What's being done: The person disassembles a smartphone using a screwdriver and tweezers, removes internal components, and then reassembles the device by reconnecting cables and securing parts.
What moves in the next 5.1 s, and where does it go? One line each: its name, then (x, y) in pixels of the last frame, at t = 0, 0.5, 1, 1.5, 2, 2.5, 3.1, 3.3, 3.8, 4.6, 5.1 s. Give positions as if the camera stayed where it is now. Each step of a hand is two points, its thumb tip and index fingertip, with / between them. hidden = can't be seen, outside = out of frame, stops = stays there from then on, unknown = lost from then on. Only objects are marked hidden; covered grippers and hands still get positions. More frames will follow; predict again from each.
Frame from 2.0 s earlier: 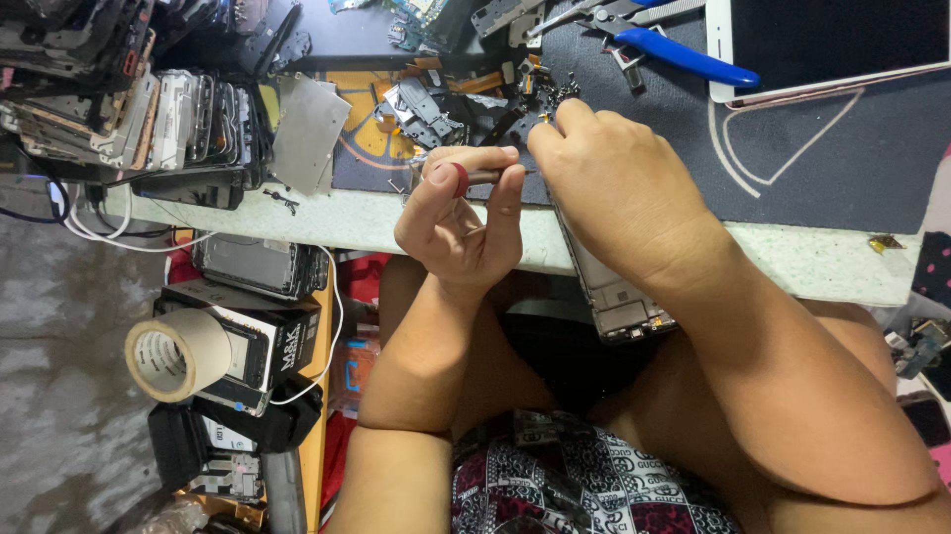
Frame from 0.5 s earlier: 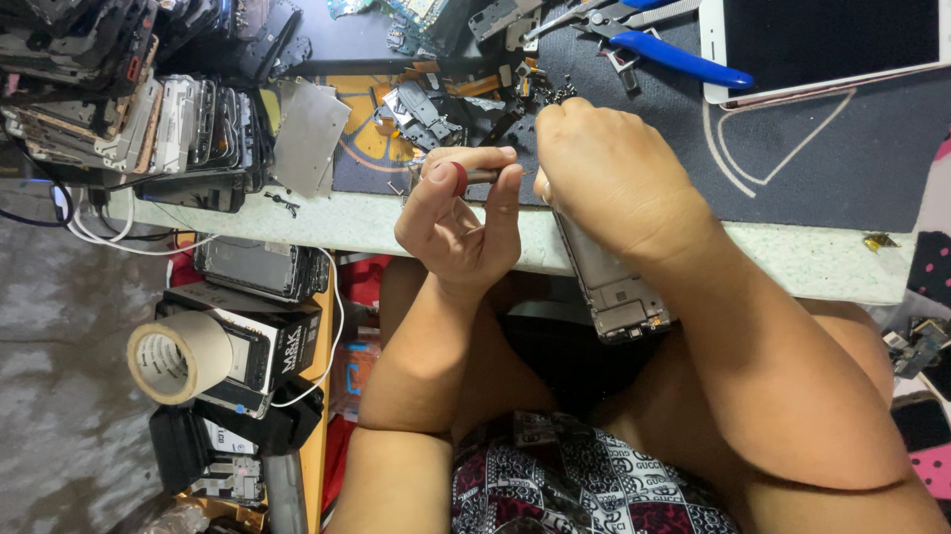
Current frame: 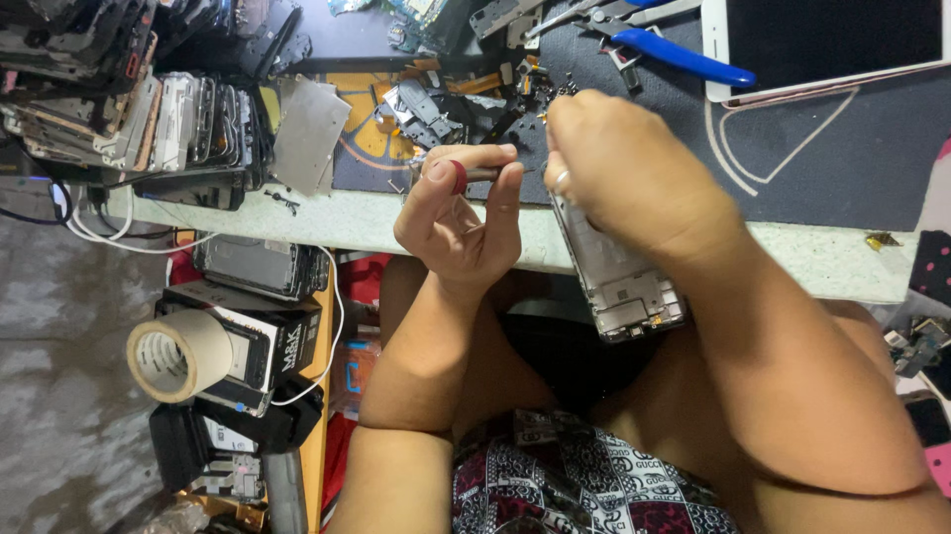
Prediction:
opened smartphone chassis: (612, 255) (605, 235) (609, 238) (618, 240) (613, 242) (616, 243) (591, 237) stops
red-capped screwdriver: (481, 175) (478, 180) (501, 152) (432, 61) (421, 181) (395, 112) (498, 155) (494, 161) (510, 163) (541, 160) (520, 153)
left hand: (514, 165)/(438, 165) (506, 177)/(434, 178) (526, 149)/(484, 128) (372, 56)/(293, 13) (426, 178)/(370, 111) (408, 119)/(342, 58) (522, 164)/(464, 135) (519, 168)/(458, 145) (530, 169)/(488, 141) (544, 166)/(527, 138) (537, 165)/(493, 123)
right hand: (548, 158)/(565, 141) (573, 196)/(555, 142) (564, 185)/(551, 142) (575, 182)/(551, 164) (575, 182)/(556, 141) (577, 183)/(561, 141) (563, 178)/(562, 139) stops

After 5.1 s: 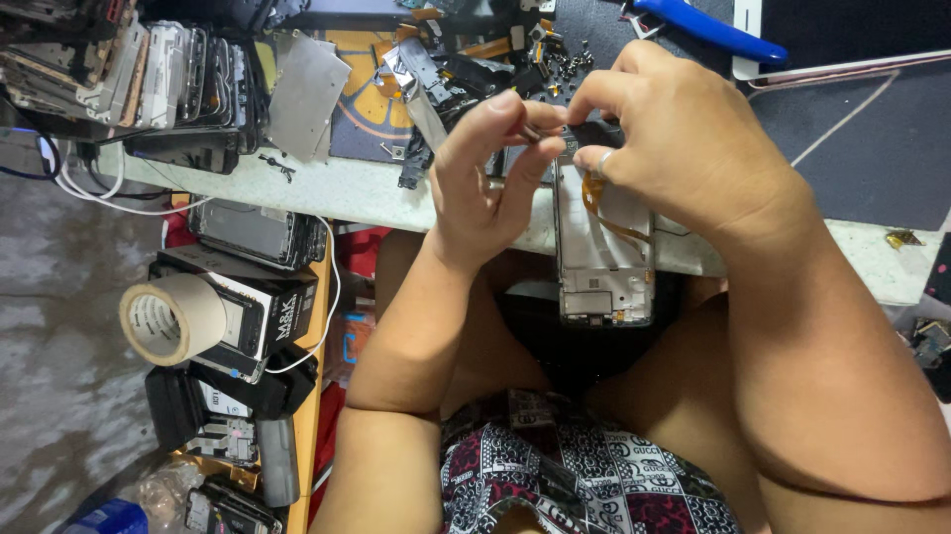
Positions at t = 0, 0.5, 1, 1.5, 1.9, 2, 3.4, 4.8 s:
red-capped screwdriver: (532, 132) (534, 136) (526, 139) (534, 139) (556, 139) (544, 139) (539, 139) (516, 123)
left hand: (549, 145)/(504, 97) (556, 142)/(513, 104) (553, 144)/(504, 103) (559, 144)/(515, 110) (564, 146)/(534, 119) (570, 141)/(533, 108) (551, 138)/(517, 106) (548, 129)/(482, 87)
right hand: (580, 162)/(579, 118) (584, 158)/(580, 118) (581, 161)/(580, 116) (584, 158)/(580, 119) (580, 159)/(582, 121) (580, 162)/(584, 121) (582, 169)/(584, 126) (563, 182)/(592, 127)

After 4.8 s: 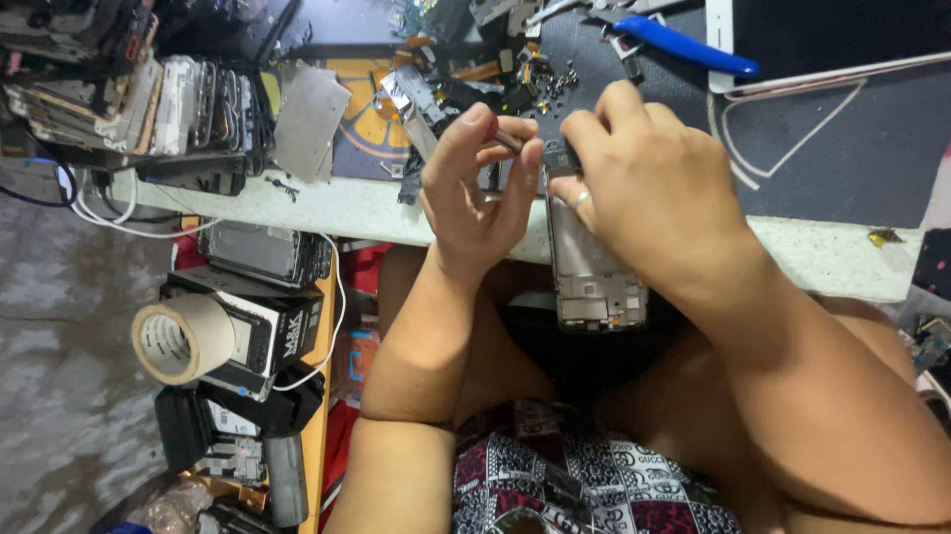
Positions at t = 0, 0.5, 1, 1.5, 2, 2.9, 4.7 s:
opened smartphone chassis: (591, 240) (590, 222) (597, 199) (577, 192) (591, 207) stops
red-capped screwdriver: (507, 139) (498, 141) (488, 146) (467, 150) (455, 150) (488, 180) outside
black plastic board cover: hidden (583, 141) (562, 120) (561, 122) (558, 127) (551, 139) (551, 139)
left hand: (537, 145)/(473, 108) (524, 146)/(458, 125) (518, 152)/(448, 131) (505, 150)/(417, 137) (493, 150)/(399, 144) (527, 182)/(432, 172) unknown
right hand: (554, 194)/(579, 142) (567, 252)/(598, 153) (577, 230)/(575, 152) (558, 175)/(564, 176) (548, 133)/(578, 127) (572, 169)/(550, 149) (739, 2)/outside

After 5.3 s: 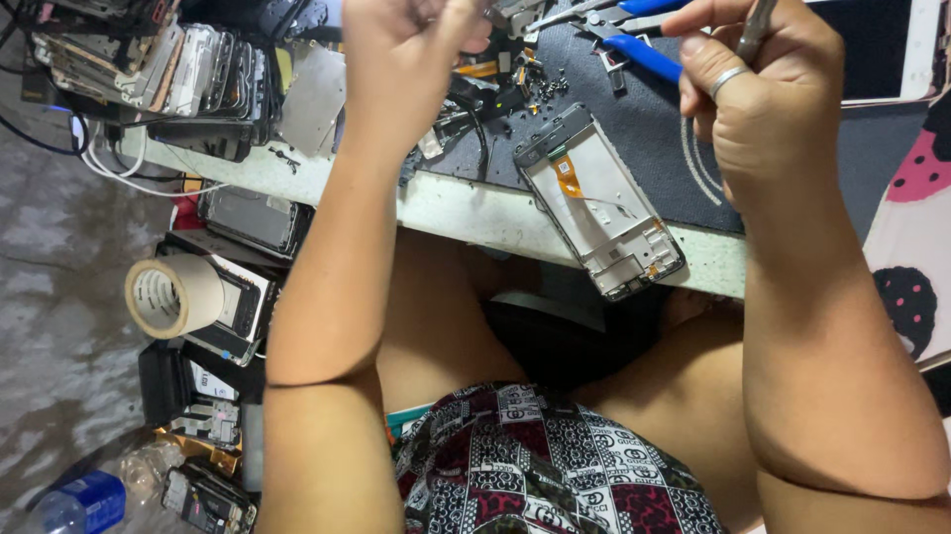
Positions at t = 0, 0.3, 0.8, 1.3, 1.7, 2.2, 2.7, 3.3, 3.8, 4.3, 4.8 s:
red-capped screwdriver: (755, 30) (696, 48) (620, 93) (609, 95) (605, 100) (598, 103) (595, 106) (597, 106) (595, 105) (592, 108) (643, 86)
silver metal precision knife: hidden (410, 131) (479, 232) (505, 234) (532, 248) (538, 248) (479, 228) (463, 196) (460, 192) (460, 195) (485, 206)
left hand: outside/(472, 9) (444, 118)/(440, 100) (528, 193)/(513, 184) (548, 193)/(528, 186) (553, 200)/(543, 198) (554, 201)/(545, 203) (534, 181)/(529, 177) (518, 169)/(503, 166) (521, 168)/(505, 162) (520, 170)/(502, 165) (531, 180)/(513, 174)
right hand: (684, 33)/(673, 24) (639, 62)/(620, 68) (589, 120)/(576, 113) (586, 132)/(571, 102) (585, 134)/(568, 102) (584, 134)/(570, 101) (585, 135)/(570, 96) (586, 135)/(572, 93) (583, 135)/(572, 93) (581, 137)/(570, 96) (606, 121)/(587, 93)

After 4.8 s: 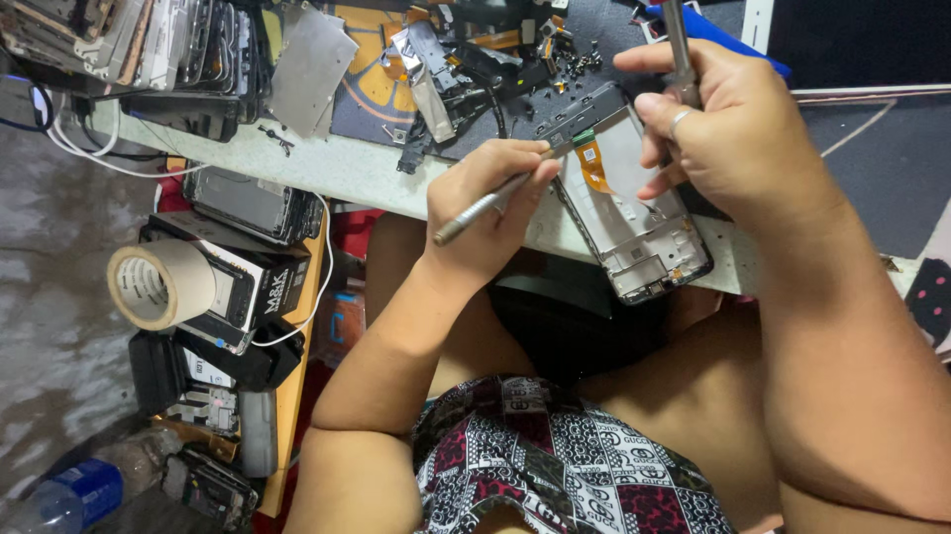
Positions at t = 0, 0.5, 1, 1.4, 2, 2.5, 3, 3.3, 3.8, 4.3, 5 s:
red-capped screwdriver: (681, 62) (639, 78) (616, 84) (610, 82) (616, 81) (616, 81) (626, 73) (638, 61) (652, 50) (640, 61) (691, 34)
silver metal precision knife: (501, 193) (553, 246) (552, 245) (555, 243) (549, 237) (527, 237) (511, 202) (514, 194) (484, 184) (519, 230) (396, 167)
black plastic board cover: (580, 116) (577, 114) (576, 112) (573, 112) (573, 109) (567, 107) (565, 99) (571, 82) (549, 82) (582, 108) (429, 31)
left hand: (552, 165)/(532, 159) (573, 192)/(559, 195) (574, 190)/(555, 198) (577, 188)/(557, 196) (569, 191)/(556, 187) (564, 179)/(542, 177) (535, 114)/(521, 96) (531, 99)/(517, 104) (499, 91)/(491, 110) (552, 129)/(533, 133) (399, 68)/(391, 89)
right hand: (636, 101)/(616, 68) (612, 121)/(612, 85) (587, 143)/(614, 75) (589, 145)/(595, 81) (592, 141)/(600, 79) (603, 110)/(597, 75) (601, 101)/(598, 83) (605, 93)/(595, 70) (604, 85)/(603, 70) (603, 110)/(606, 106) (641, 66)/(659, 106)

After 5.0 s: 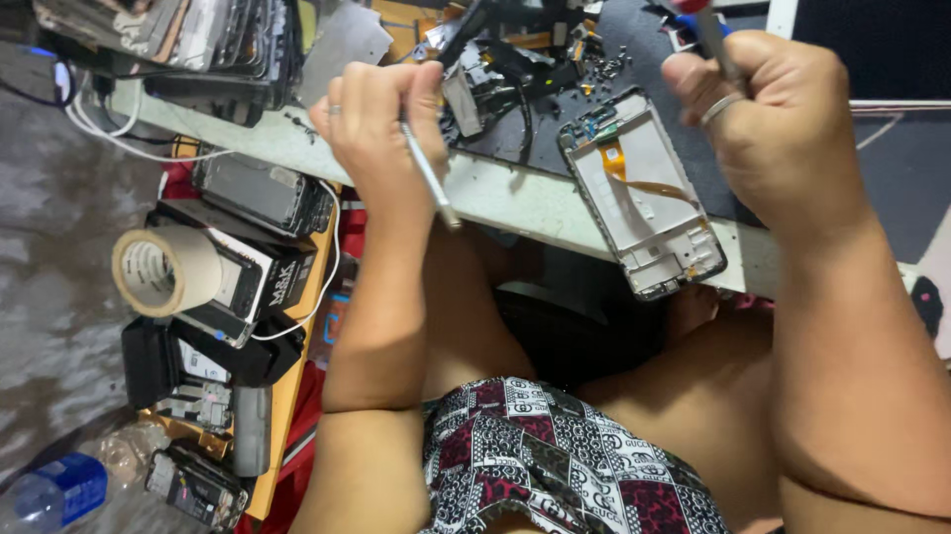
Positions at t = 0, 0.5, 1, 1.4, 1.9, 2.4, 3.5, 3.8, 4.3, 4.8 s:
opened smartphone chassis: (642, 193) (632, 154) (644, 152) (645, 152) (647, 147) (643, 179) (653, 204) stops
red-capped screwdriver: (716, 47) (572, 203) (592, 208) (600, 206) (603, 193) (621, 163) (645, 122) (638, 121) (637, 126) (632, 132)
silver metal precision knife: (421, 160) (360, 149) (368, 114) (392, 89) (485, 55) (584, 20) (504, 230) (520, 251) (524, 252) (531, 258)
black plastic board cover: (464, 30) (408, 27) (448, 49) (469, 41) hidden hidden hidden hidden hidden hidden
left hand: (432, 64)/(421, 84) (368, 43)/(363, 66) (400, 26)/(387, 58) (431, 5)/(415, 38) unknown
right hand: (667, 75)/(681, 114) (575, 217)/(605, 195) (618, 220)/(628, 202) (619, 220)/(628, 199) (594, 216)/(629, 188) (617, 181)/(647, 180) (646, 152)/(637, 141) (632, 165)/(634, 149) (631, 168)/(638, 154) (632, 176)/(642, 156)

